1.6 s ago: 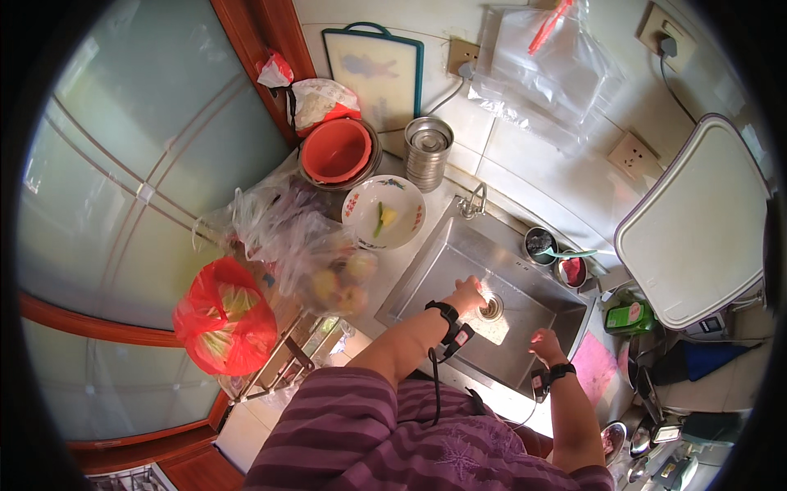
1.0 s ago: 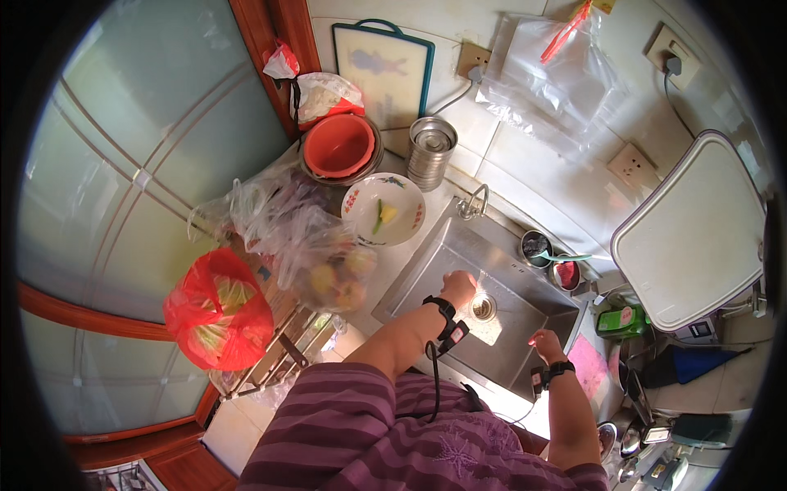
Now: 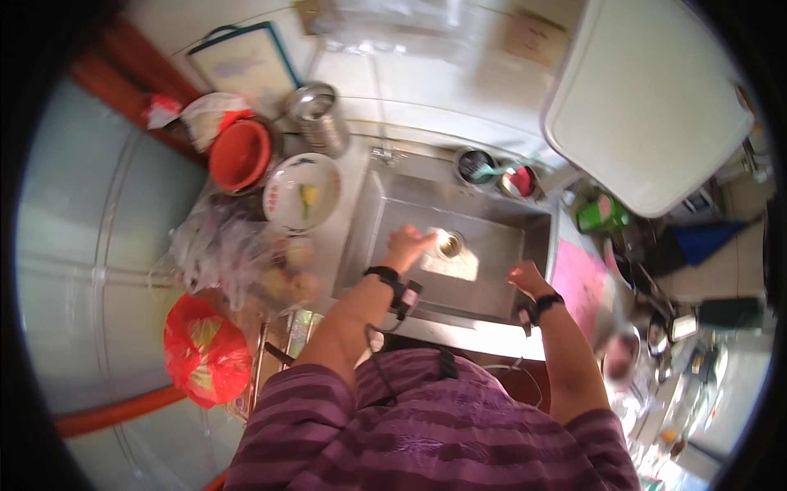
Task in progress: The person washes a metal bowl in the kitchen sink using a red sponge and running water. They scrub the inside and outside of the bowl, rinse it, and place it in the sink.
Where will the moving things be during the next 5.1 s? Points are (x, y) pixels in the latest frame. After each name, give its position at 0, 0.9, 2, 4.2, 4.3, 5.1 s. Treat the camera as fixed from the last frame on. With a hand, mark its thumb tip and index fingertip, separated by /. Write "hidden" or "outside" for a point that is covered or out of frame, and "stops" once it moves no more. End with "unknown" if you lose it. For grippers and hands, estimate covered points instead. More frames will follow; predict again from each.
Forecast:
steel ladle: hidden hidden hidden (632, 258) (637, 263) (561, 260)
left hand: (437, 236)/(422, 240) (415, 227)/(402, 196) (421, 253)/(421, 244) (512, 264)/(508, 267) (523, 266)/(519, 269) (460, 259)/(460, 259)
right hand: (515, 273)/(516, 275) (519, 286)/(517, 271) (511, 287)/(508, 277) (647, 248)/(645, 245) (653, 253)/(652, 248) (593, 269)/(596, 267)

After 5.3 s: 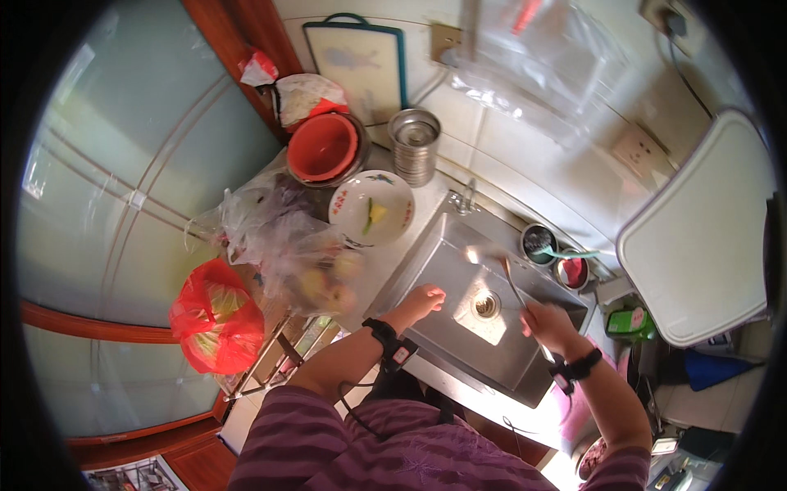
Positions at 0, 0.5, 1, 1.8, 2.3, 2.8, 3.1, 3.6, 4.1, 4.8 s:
large stainless steel bowl: (642, 358) (642, 358) (642, 358) (642, 358) (642, 358) (641, 351) (641, 353) (639, 374) (596, 392) (579, 381)
steel ladle: (504, 265) (377, 153) (381, 135) (364, 130) stops
red plastic basin: (322, 147) (322, 147) (307, 145) (300, 143) (320, 151) stops
left hand: (443, 296)/(444, 296) (364, 220)/(363, 216) (304, 170)/(310, 171) (303, 168)/(313, 171) (358, 205)/(360, 208) (450, 282)/(447, 284) (465, 297)/(463, 298) (501, 309)/(499, 307) (543, 347)/(540, 340) (529, 372)/(533, 366)
right hand: (526, 313)/(529, 316) (379, 189)/(377, 175) (369, 165)/(372, 156) (395, 135)/(396, 134) (545, 304)/(537, 306) (622, 381)/(617, 376) (617, 382)/(619, 376) (613, 410)/(612, 403) (572, 430)/(573, 420) (563, 424)/(564, 428)

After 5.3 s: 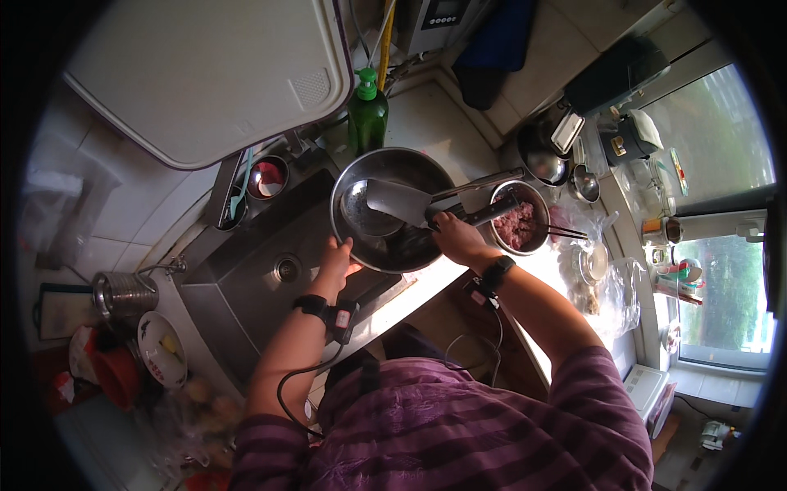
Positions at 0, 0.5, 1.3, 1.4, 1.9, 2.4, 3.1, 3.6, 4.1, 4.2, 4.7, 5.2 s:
silver kitchen knife with black handle: (407, 205) (353, 218) (266, 296) (261, 297) (268, 278) (274, 277) (241, 321) (165, 412) (151, 407) (151, 397) (157, 407) (170, 404)
perforated steel skimmer: (434, 195) (434, 195) (417, 186) (422, 184) (423, 187) (440, 212) (357, 210) (151, 349) (171, 371) (172, 375) (182, 381) (183, 379)
left hand: (352, 238)/(349, 233) (336, 241)/(336, 241) (276, 294)/(280, 302) (276, 292)/(280, 300) (276, 279)/(280, 289) (287, 274)/(291, 284) (259, 326)/(262, 331) (185, 416)/(188, 417) (167, 418)/(170, 416) (166, 414)/(170, 409) (170, 426)/(163, 419) (182, 424)/(175, 412)
right hand: (436, 234)/(438, 222) (387, 253)/(385, 234) (476, 171)/(474, 167) (478, 169)/(477, 164) (480, 225)/(483, 226) (482, 260)/(480, 244) (448, 260)/(458, 265) (213, 342)/(224, 347) (219, 397)/(220, 393) (220, 411)/(220, 404) (225, 418)/(229, 412) (224, 414)/(225, 410)

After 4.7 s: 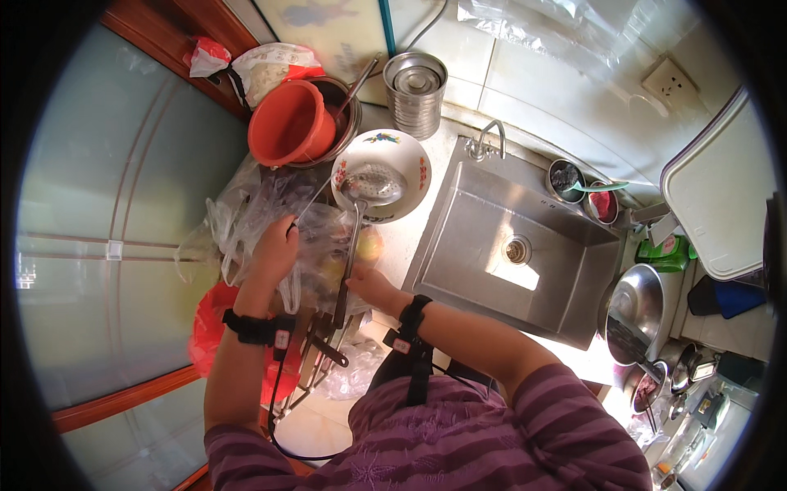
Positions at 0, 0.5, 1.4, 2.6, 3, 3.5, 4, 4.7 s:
large stainless steel bowl: (635, 314) (635, 314) (635, 314) (635, 314) (636, 313) (541, 262) (520, 253) (521, 252)
silver kitchen knife with black handle: (310, 203) (327, 217) (328, 204) stops
perforated steel skimmer: (359, 215) (359, 214) (359, 204) (343, 184) stops
dark cleaver: (628, 340) (628, 340) (628, 340) (621, 332) (650, 325) (603, 300) (555, 267) (406, 233)
left hand: (295, 230)/(293, 216) (309, 244)/(318, 228) (353, 263)/(347, 245) (592, 289)/(577, 279) (592, 309)/(590, 309) (497, 275)/(497, 279) (485, 270)/(470, 266) (309, 229)/(304, 216)
right hand: (346, 282)/(352, 280) (351, 280)/(351, 276) (464, 280)/(454, 282) (635, 367)/(642, 362) (655, 371)/(648, 379) (625, 339)/(610, 354) (575, 318)/(572, 320) (438, 273)/(444, 262)

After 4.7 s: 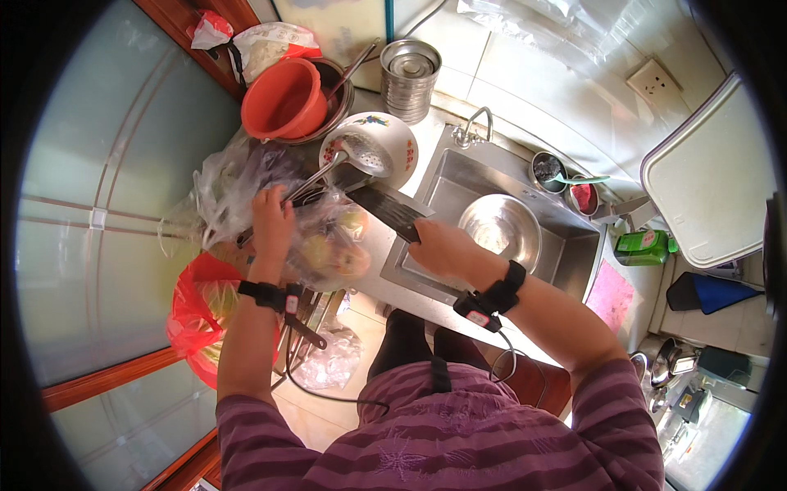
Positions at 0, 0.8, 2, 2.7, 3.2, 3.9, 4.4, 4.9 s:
large stainless steel bowl: (499, 234) (499, 234) (499, 234) (499, 234) (499, 234) (486, 241) (496, 233) (531, 259)
dark cleaver: (389, 210) (443, 214) (364, 201) (348, 196) (334, 186) (344, 189) stops
flat steel faucet: (640, 214) (640, 214) (640, 214) (640, 214) (640, 214) (640, 214) (640, 214) (609, 209)
left hand: (292, 205)/(288, 192) (435, 284)/(437, 257) (337, 244)/(333, 229) (318, 243)/(313, 220) (318, 223)/(314, 203) (431, 225)/(423, 219) (460, 260)/(463, 262) (495, 282)/(496, 282)
right hand: (419, 249)/(425, 240) (438, 271)/(428, 260) (516, 291)/(503, 289) (508, 288)/(496, 286) (498, 285)/(489, 284) (512, 275)/(510, 279) (554, 259)/(548, 270) (621, 226)/(622, 209)

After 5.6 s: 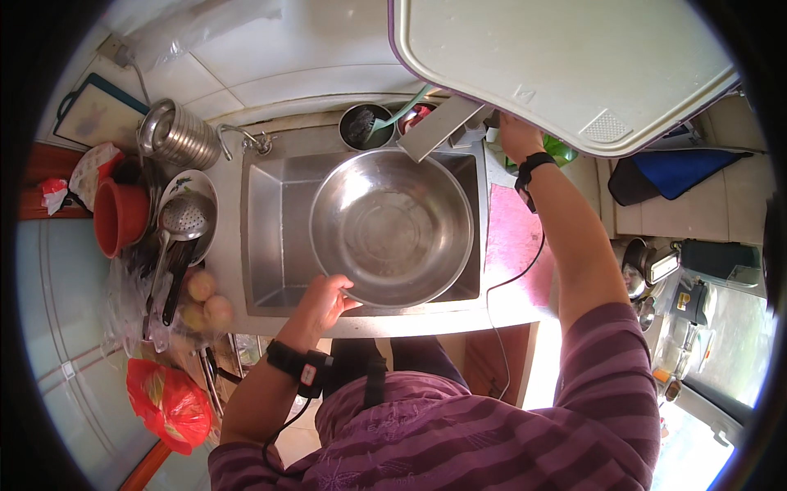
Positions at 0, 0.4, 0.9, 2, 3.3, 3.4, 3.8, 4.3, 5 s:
large stainless steel bowl: (391, 228) (390, 229) (395, 229) (404, 227) (407, 226) (414, 223) (378, 239) (401, 238) (369, 226)
red sponge: (416, 118) (416, 118) (424, 123) (419, 215) (396, 220) stops
left hand: (348, 280)/(353, 279) (351, 280)/(356, 277) (360, 277)/(363, 275) (368, 273)/(371, 268) (371, 280)/(375, 280) (376, 274)/(379, 271) (349, 285)/(334, 259) (367, 293)/(374, 292) (339, 281)/(346, 275)
right hand: (507, 129)/(504, 109) (498, 134)/(492, 123) (441, 142)/(435, 140) (429, 223)/(424, 220) (497, 133)/(496, 133) (514, 129)/(516, 126) (506, 121)/(510, 113) (462, 214)/(459, 216) (389, 252)/(375, 236)

